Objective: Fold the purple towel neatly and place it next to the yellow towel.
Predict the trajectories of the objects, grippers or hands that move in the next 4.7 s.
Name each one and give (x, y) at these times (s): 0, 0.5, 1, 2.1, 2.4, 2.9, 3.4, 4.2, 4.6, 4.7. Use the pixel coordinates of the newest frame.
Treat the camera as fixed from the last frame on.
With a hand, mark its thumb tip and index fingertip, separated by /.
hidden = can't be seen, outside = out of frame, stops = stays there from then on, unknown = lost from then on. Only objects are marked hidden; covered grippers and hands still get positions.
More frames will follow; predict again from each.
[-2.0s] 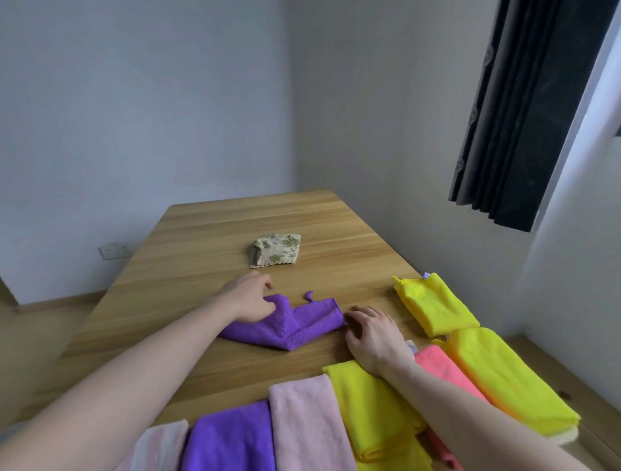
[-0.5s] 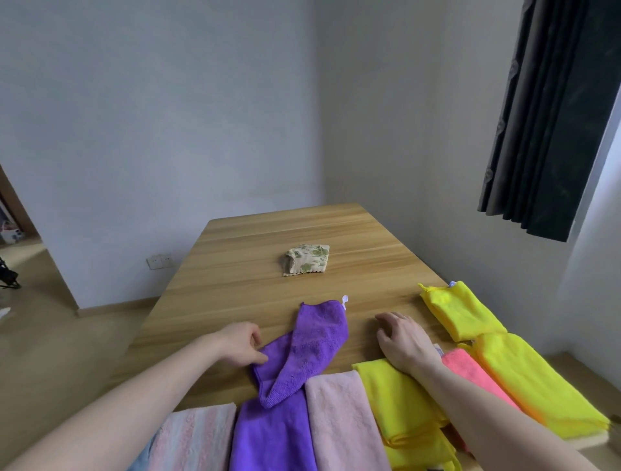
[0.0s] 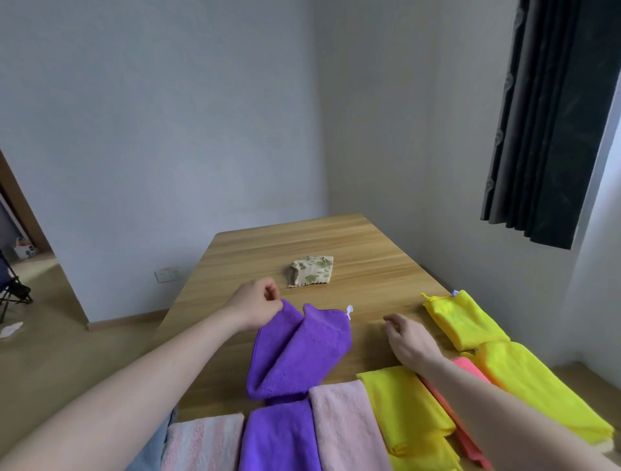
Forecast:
purple towel with hanging loop: (299, 351) (297, 297) (313, 305) (281, 273) (291, 263) (275, 259) (286, 250) (315, 352) (317, 349) (317, 345)
left hand: (275, 306)/(275, 306) (286, 196)/(293, 186) (247, 114)/(269, 106) (246, 83)/(275, 62) (250, 92)/(280, 73) (207, 120)/(236, 115) (211, 159)/(229, 151) (237, 333)/(235, 334) (243, 322)/(242, 325) (245, 314)/(244, 317)
right hand: (388, 321)/(385, 319) (324, 254)/(329, 226) (327, 210)/(324, 202) (299, 174)/(280, 168) (306, 158)/(273, 147) (321, 224)/(329, 225) (371, 180)/(362, 181) (399, 316)/(389, 319) (384, 310)/(376, 307) (377, 303)/(370, 301)

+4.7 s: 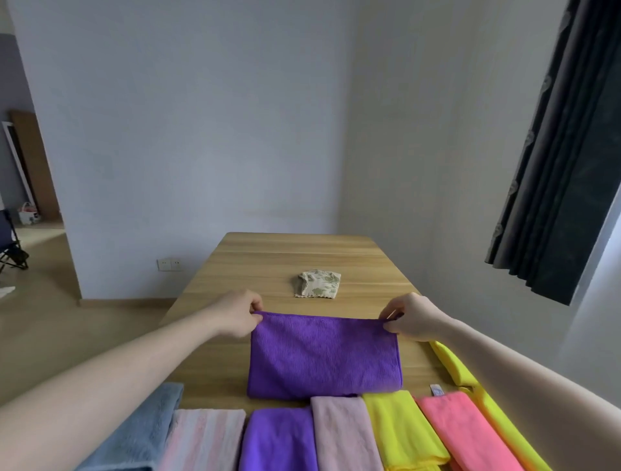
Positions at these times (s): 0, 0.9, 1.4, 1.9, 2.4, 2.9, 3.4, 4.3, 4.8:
purple towel with hanging loop: (325, 355) (320, 354) (319, 356) (320, 346) (323, 363) (341, 363) (341, 363) (321, 360) (307, 364)
left hand: (261, 314)/(260, 318) (264, 318)/(262, 314) (268, 327)/(270, 326) (270, 316)/(272, 311) (256, 360)/(264, 358) (331, 369)/(336, 348) (330, 369)/(337, 372) (285, 363)/(279, 345) (282, 365)/(279, 344)
right hand: (387, 326)/(380, 323) (372, 318)/(368, 309) (371, 329)/(365, 328) (384, 322)/(372, 321) (397, 366)/(381, 364) (378, 351)/(386, 340) (372, 367)/(388, 363) (349, 327)/(351, 315) (302, 349)/(304, 330)

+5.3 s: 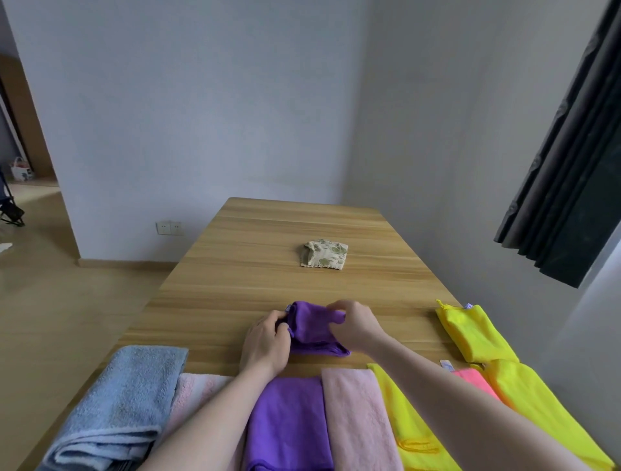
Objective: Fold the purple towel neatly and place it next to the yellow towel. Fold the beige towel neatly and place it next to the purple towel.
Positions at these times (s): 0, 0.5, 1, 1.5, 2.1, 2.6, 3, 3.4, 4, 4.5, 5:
purple towel with hanging loop: (314, 328) (307, 328) (302, 329) (342, 324) (389, 322) (424, 325) (425, 334) stops
left hand: (282, 325)/(291, 318) (293, 328)/(287, 330) (286, 326)/(288, 321) (288, 323)/(288, 319) (292, 328)/(292, 321) (295, 334)/(295, 324) (306, 329)/(299, 313) (332, 300)/(317, 284) (334, 276)/(320, 260) stops
right hand: (339, 323)/(326, 309) (318, 339)/(311, 329) (311, 339)/(303, 320) (353, 332)/(356, 326) (382, 339)/(373, 316) (407, 343)/(409, 319) (392, 338)/(409, 318) (392, 336)/(409, 314) stops

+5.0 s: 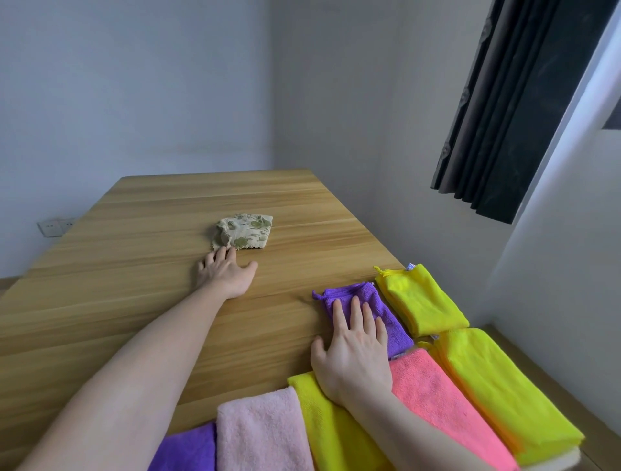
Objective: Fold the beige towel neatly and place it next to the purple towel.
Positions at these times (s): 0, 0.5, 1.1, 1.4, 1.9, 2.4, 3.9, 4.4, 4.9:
beige towel with leaf print: (244, 231) (246, 252) (257, 297) (258, 296) (238, 327) (219, 313) (205, 266) (196, 223) (211, 331)
left hand: (252, 260)/(232, 247) (254, 292)/(246, 271) (218, 328)/(250, 298) (230, 302)/(238, 301) (210, 255)/(198, 287) (178, 206)/(147, 242) (55, 190)/outside (20, 97)/(23, 98) (52, 366)/(17, 393)
right hand: (319, 332)/(339, 293) (320, 332)/(341, 293) (321, 336)/(339, 298) (322, 339)/(342, 300) (294, 301)/(298, 261) (258, 213)/(254, 229) (314, 150)/(291, 161) (323, 127)/(302, 121) (320, 312)/(317, 319)

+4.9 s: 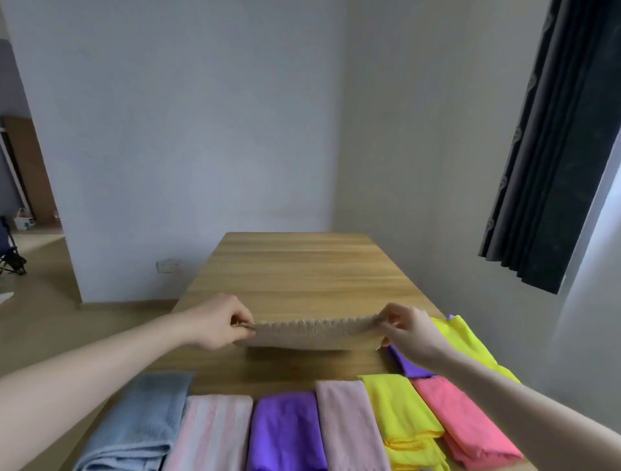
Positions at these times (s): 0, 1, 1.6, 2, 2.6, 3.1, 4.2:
beige towel with leaf print: (312, 334) (301, 349) (306, 354) (308, 354) (310, 353) (299, 357) (299, 355)
left hand: (255, 329)/(244, 337) (253, 330)/(251, 318) (297, 365)/(294, 343) (277, 353)/(265, 333) (272, 353)/(268, 340) (272, 355)/(268, 341) (274, 360)/(270, 335)
right hand: (382, 323)/(381, 326) (357, 316)/(355, 313) (351, 345)/(368, 329) (364, 325)/(366, 318) (338, 311)/(345, 295) (296, 311)/(291, 297) (318, 348)/(330, 349)

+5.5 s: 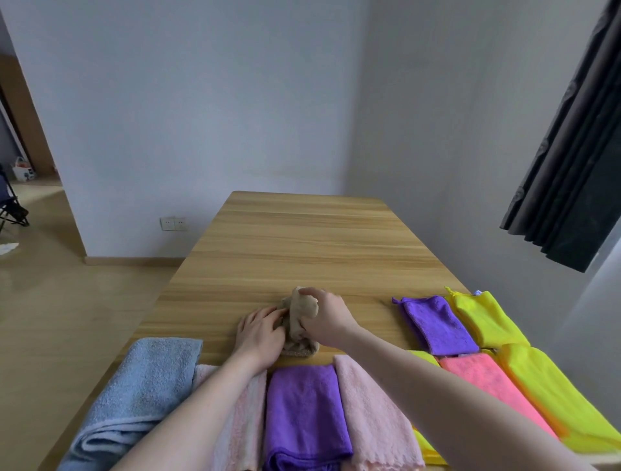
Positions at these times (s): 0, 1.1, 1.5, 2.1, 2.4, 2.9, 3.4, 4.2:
beige towel with leaf print: (300, 322) (295, 320) (297, 315) (335, 311) (377, 307) (385, 312) (388, 313) (402, 322)
left hand: (280, 325)/(286, 308) (269, 323)/(279, 317) (268, 324)/(281, 320) (267, 327)/(281, 323) (268, 329)/(282, 325) (269, 330)/(283, 326) (271, 332)/(285, 331) (323, 373)/(322, 345)
right hand: (307, 317)/(300, 294) (288, 332)/(292, 307) (283, 341)/(298, 317) (352, 332)/(338, 295) (376, 333)/(382, 299) (378, 339)/(375, 306) (363, 341)/(373, 313) (357, 377)/(366, 335)

